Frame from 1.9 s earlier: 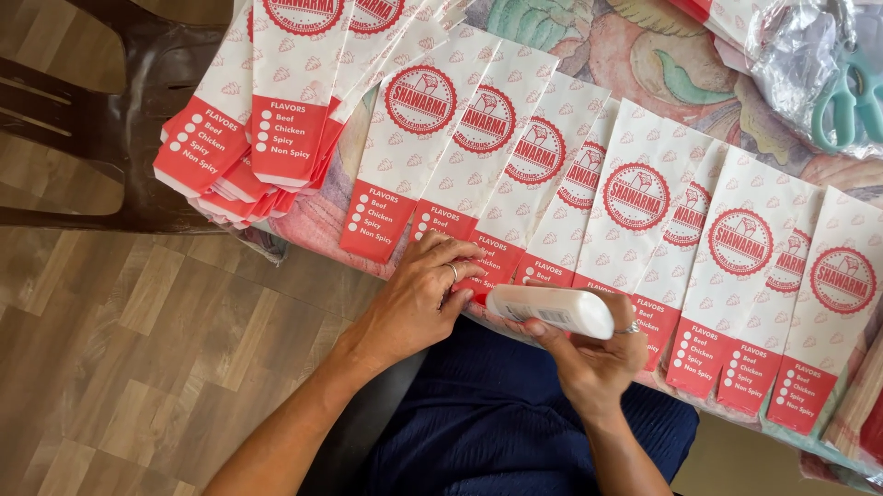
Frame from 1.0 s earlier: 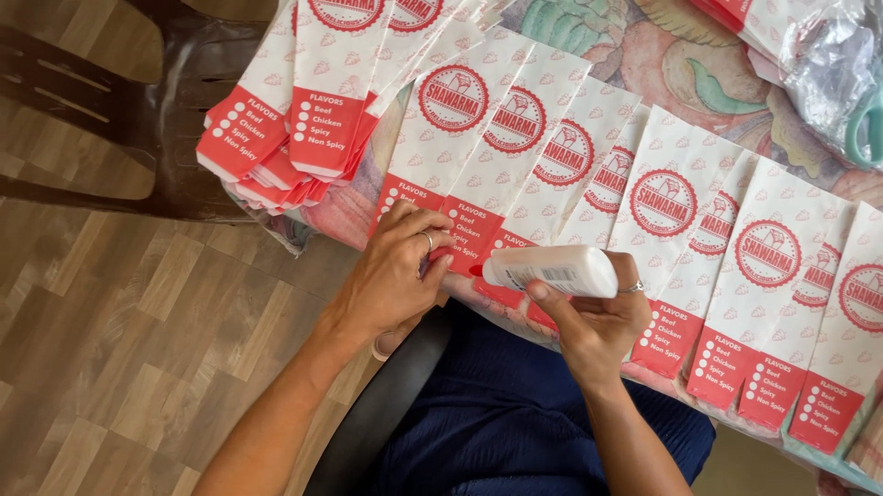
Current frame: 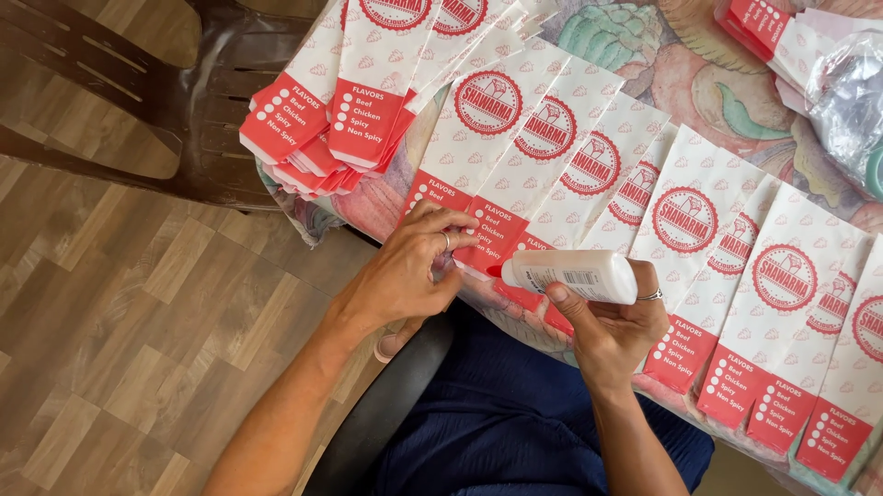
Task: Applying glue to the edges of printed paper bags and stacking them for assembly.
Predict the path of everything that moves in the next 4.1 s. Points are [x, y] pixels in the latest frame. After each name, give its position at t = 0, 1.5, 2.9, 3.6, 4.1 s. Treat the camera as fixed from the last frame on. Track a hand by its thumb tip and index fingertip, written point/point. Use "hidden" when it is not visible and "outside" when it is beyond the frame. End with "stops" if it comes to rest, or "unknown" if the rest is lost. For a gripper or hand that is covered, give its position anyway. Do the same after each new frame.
white glue bottle with red tip: [568, 274] [576, 285] [489, 233] [605, 212] [702, 86]
left hand: [461, 270]/[472, 249] [443, 244]/[477, 242] [405, 238]/[411, 218] [391, 238]/[418, 214] [460, 242]/[492, 233]
right hand: [554, 291]/[594, 269] [568, 294]/[607, 293] [478, 251]/[512, 225] [623, 218]/[631, 203] [714, 69]/[720, 50]

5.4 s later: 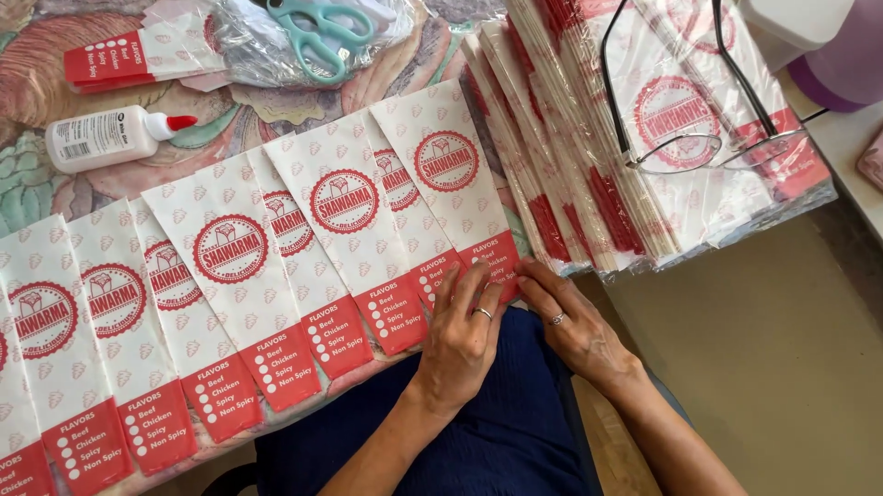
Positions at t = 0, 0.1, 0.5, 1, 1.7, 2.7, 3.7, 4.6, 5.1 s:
left hand: [502, 298]/[498, 284] [502, 300]/[496, 291] [501, 298]/[496, 295] [500, 294]/[493, 296] [492, 292]/[486, 295] [485, 298]/[493, 275] [384, 361]/[380, 346] [331, 458]/[327, 438] unknown
right hand: [530, 295]/[513, 277] [537, 296]/[516, 284] [542, 289]/[521, 281] [533, 282]/[527, 279] [523, 274]/[527, 266] [527, 275]/[528, 269] [463, 361]/[453, 358] [426, 324]/[429, 306] [434, 320]/[444, 307]

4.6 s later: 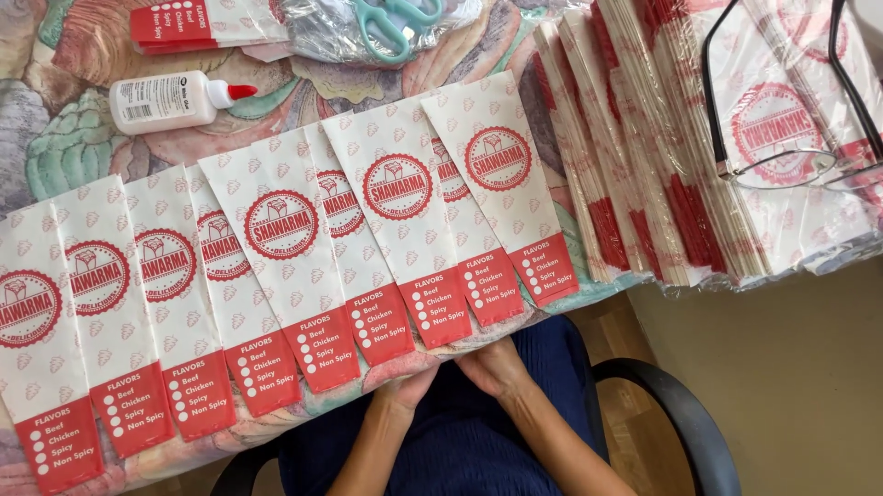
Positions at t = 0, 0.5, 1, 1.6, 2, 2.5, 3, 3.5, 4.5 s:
right hand: [459, 320]/[463, 302] [468, 317]/[478, 305] [480, 323]/[492, 319] [457, 338]/[470, 337] [476, 356]/[477, 365] [531, 330]/[522, 311] [533, 331]/[522, 320] [532, 323]/[523, 320] [520, 315]/[526, 316]

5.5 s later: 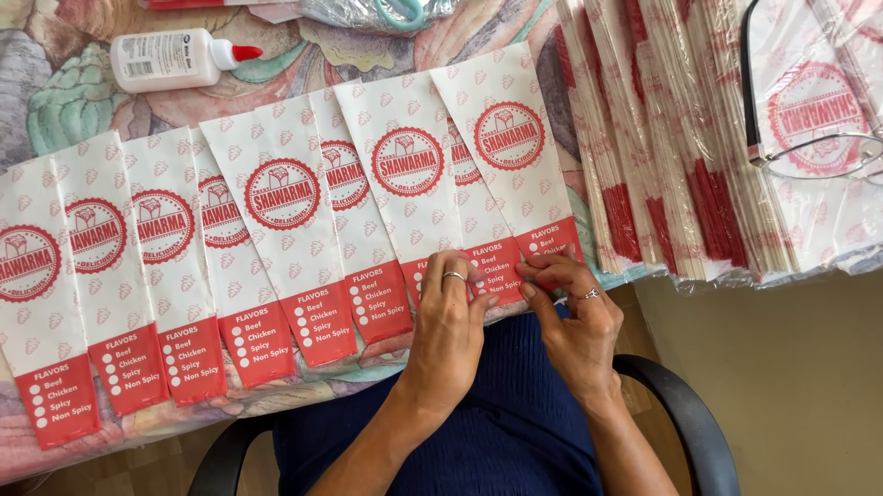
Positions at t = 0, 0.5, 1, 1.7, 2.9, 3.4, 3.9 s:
red and white shawarma paper bag: [473, 193] [485, 205] [470, 218] stops
left hand: [494, 295]/[482, 284] [466, 305]/[487, 290] [418, 333]/[431, 322] [438, 332]/[440, 324] [431, 316]/[419, 297] [449, 307]/[425, 280] [417, 325]/[427, 295]
right hand: [525, 280]/[536, 279] [529, 279]/[531, 270] [529, 289]/[513, 276] [474, 328]/[472, 319] [453, 306]/[473, 294] [469, 304]/[480, 304] [463, 303]/[465, 296]

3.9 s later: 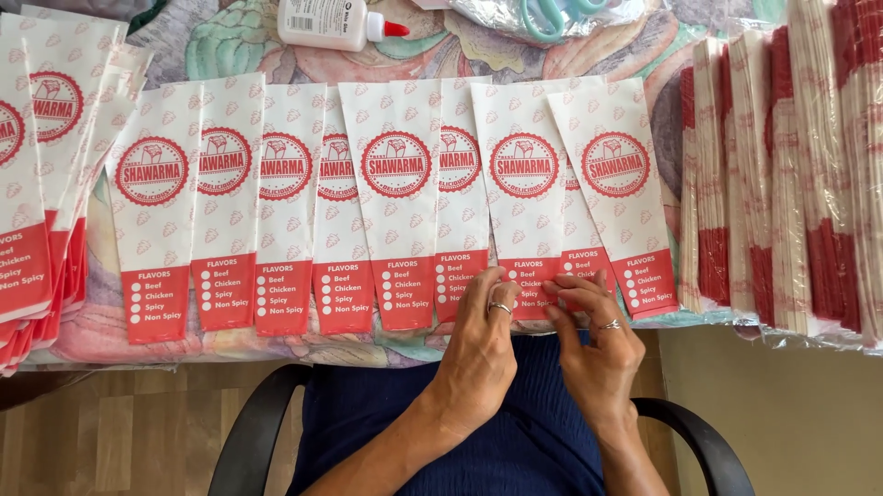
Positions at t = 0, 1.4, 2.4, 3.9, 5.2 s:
red and white shawarma paper bag: [526, 200] [541, 184] stops
red and white shawarma paper bag: [459, 200] [471, 209] [470, 209] [469, 209] [479, 198]
left hand: [495, 314]/[515, 288] [447, 329]/[452, 327] [451, 310]/[446, 304] [444, 320]/[457, 310] [390, 340]/[391, 329]
right hand: [550, 303]/[558, 297] [495, 337]/[490, 328] [491, 309]/[504, 323] [497, 316]/[478, 304] [443, 335]/[433, 334]

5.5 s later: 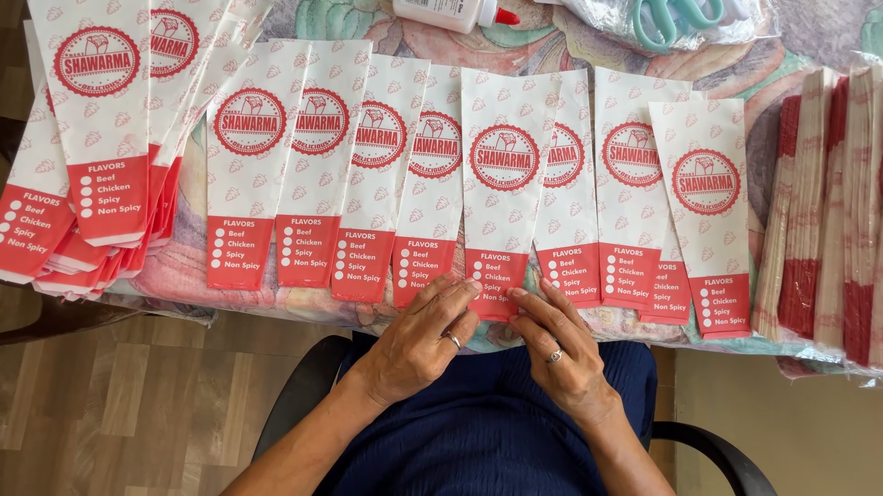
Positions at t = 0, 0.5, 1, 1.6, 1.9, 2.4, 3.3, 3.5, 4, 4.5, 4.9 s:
red and white shawarma paper bag: [502, 194] [504, 193] [504, 194] [501, 201] [501, 198] [499, 198] [488, 180] stops
left hand: [474, 316]/[474, 311] [477, 299]/[468, 310] [490, 297]/[471, 298] [468, 300]/[464, 298] [479, 303]/[465, 289] [455, 304]/[464, 292] [398, 316]/[405, 303] [397, 314]/[401, 300] [404, 295]/[401, 298] [420, 292]/[397, 274] [402, 289]/[392, 274]
right hand: [521, 323]/[514, 319] [517, 307]/[516, 311] [511, 305]/[526, 317] [509, 308]/[525, 313] [516, 313]/[524, 315] [514, 310]/[517, 309] [444, 321]/[440, 314] [448, 318]/[443, 315] [448, 302]/[449, 305] [442, 298]/[452, 298] [426, 295]/[446, 291]

